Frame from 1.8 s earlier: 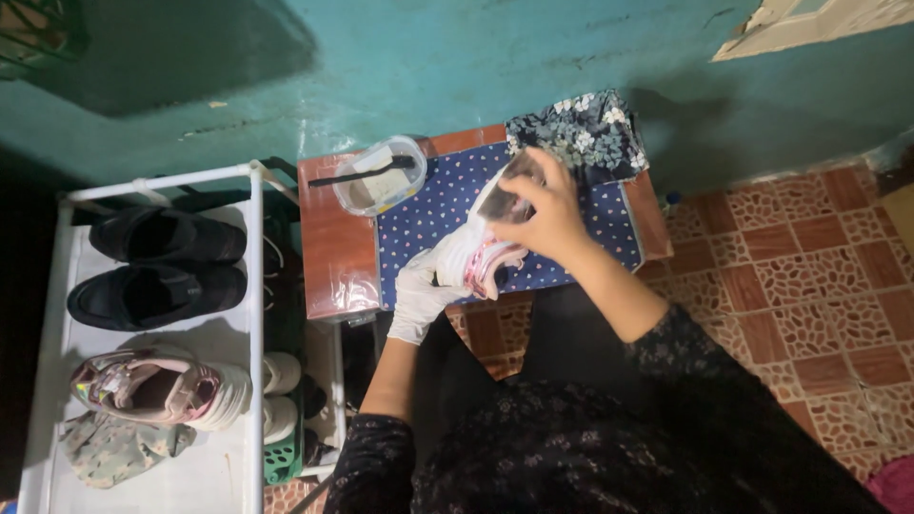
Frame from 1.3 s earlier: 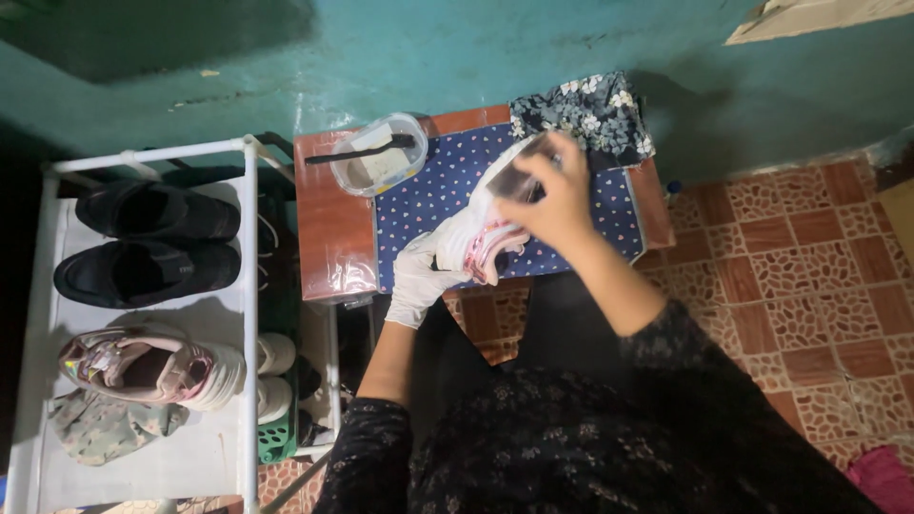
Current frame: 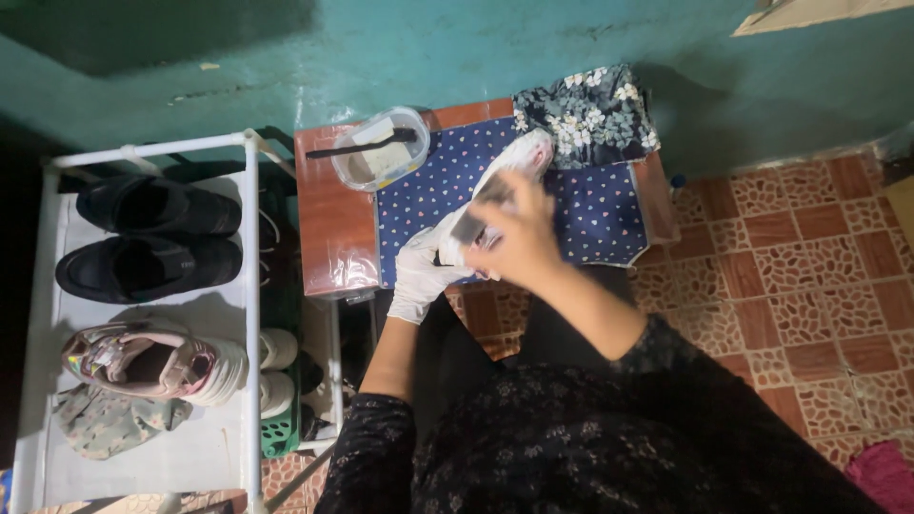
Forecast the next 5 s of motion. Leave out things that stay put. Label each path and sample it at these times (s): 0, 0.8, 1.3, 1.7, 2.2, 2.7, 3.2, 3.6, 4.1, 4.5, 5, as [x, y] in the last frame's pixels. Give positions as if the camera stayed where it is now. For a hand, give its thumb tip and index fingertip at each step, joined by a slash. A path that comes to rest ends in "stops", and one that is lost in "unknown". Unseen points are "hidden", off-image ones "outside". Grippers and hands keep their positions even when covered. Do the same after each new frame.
dark rectangular scrub brush: [483, 210] [459, 224] [456, 236] [453, 252] [465, 215] [455, 245] [468, 217] [467, 210] [450, 245] [465, 223] [470, 214]
right hand: [461, 250]/[468, 209] [439, 267]/[437, 230] [438, 271]/[436, 238] [447, 288]/[440, 262] [448, 249]/[454, 211] [442, 283]/[434, 250] [447, 255]/[453, 216] [449, 248]/[456, 209] [440, 284]/[429, 254] [444, 262]/[448, 224] [447, 250]/[455, 212]

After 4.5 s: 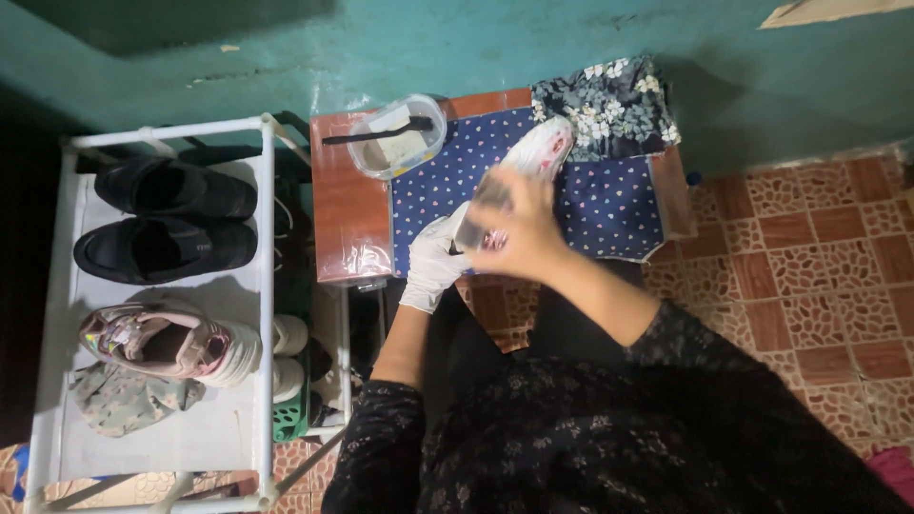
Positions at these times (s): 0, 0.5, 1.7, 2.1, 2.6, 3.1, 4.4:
dark rectangular scrub brush: [483, 213] [487, 204] [498, 183] [471, 220] [470, 233] [528, 155] [506, 231]
right hand: [460, 252]/[465, 213] [464, 240]/[473, 201] [471, 216]/[484, 183] [449, 255]/[452, 222] [456, 272]/[448, 241] [509, 188]/[528, 146] [487, 267]/[489, 234]

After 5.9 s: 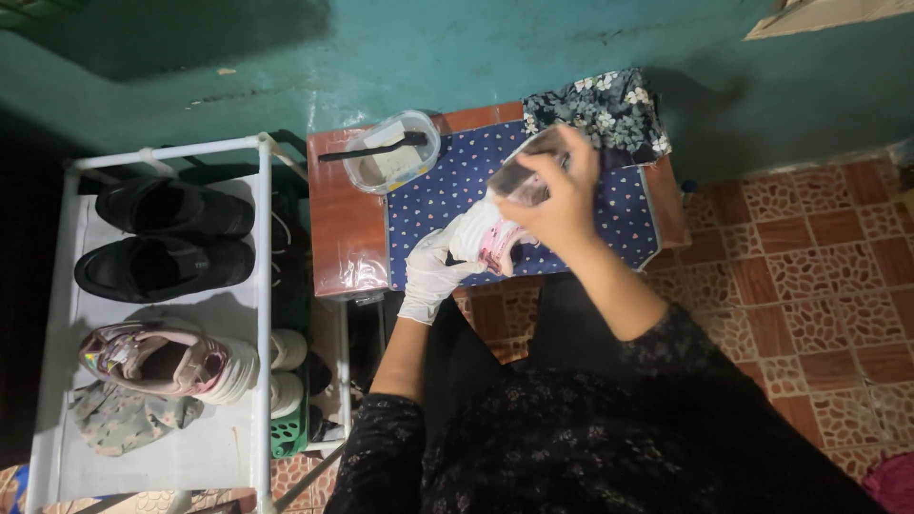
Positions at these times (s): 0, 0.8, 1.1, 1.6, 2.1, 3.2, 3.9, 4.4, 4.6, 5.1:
dark rectangular scrub brush: [524, 166] [510, 216] [495, 251] [529, 219] [536, 211] [511, 250] [518, 239] [527, 179] [501, 193] [501, 238]
right hand: [501, 198]/[522, 160] [487, 254]/[496, 218] [483, 289]/[480, 257] [510, 258]/[518, 221] [516, 244]/[531, 209] [495, 287]/[497, 256] [497, 273]/[505, 240] [502, 216]/[522, 180] [476, 221]/[489, 192] [484, 274]/[487, 242]

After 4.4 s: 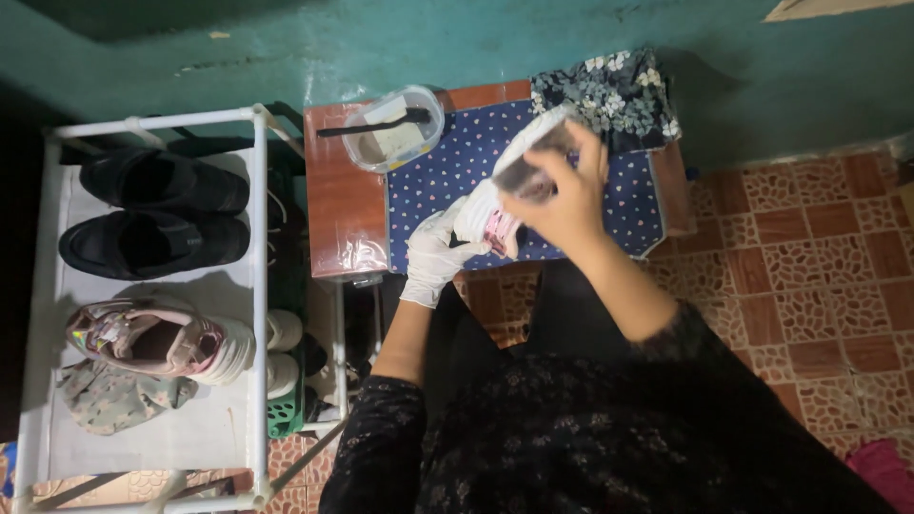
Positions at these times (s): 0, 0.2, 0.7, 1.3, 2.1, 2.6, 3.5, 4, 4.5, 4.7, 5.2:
dark rectangular scrub brush: [533, 158] [505, 173] [504, 220] [540, 189] [566, 170] [546, 172] [556, 139] [583, 106] [583, 107] [587, 108] [589, 117]
right hand: [506, 197]/[528, 159] [478, 202]/[493, 171] [486, 256]/[490, 224] [518, 222]/[534, 187] [538, 193]/[565, 161] [519, 204]/[540, 169] [531, 171]/[553, 133] [566, 121]/[591, 92] [559, 125]/[586, 96] [563, 127]/[590, 97] [566, 128]/[595, 105]

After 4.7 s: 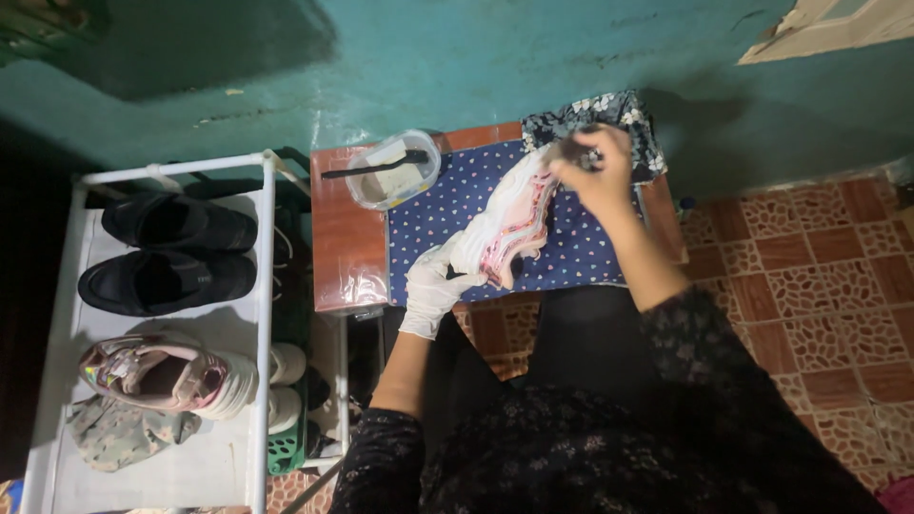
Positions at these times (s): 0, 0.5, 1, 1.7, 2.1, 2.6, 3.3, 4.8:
dark rectangular scrub brush: [574, 148] [576, 156] [546, 193] [547, 190] [555, 173] [570, 161] stops
right hand: [552, 166]/[576, 138] [555, 167]/[582, 145] [526, 229]/[547, 187] [526, 222]/[548, 184] [533, 201]/[556, 165] [550, 176]/[574, 149] [547, 172]/[578, 141] [541, 179]/[575, 146]

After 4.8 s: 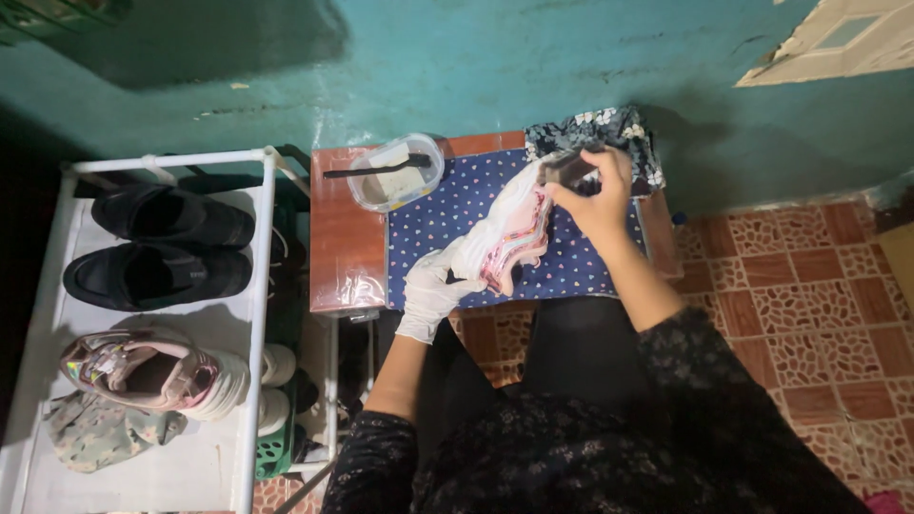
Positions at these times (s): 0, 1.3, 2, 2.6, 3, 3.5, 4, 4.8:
left hand: [491, 287]/[474, 240] [491, 306]/[478, 229] stops
right hand: [547, 187]/[582, 156] [559, 186]/[594, 161] [541, 205]/[573, 172] [559, 182]/[588, 157] [536, 198]/[561, 163] [537, 193]/[562, 165] [546, 187]/[568, 159] [548, 184]/[572, 159]

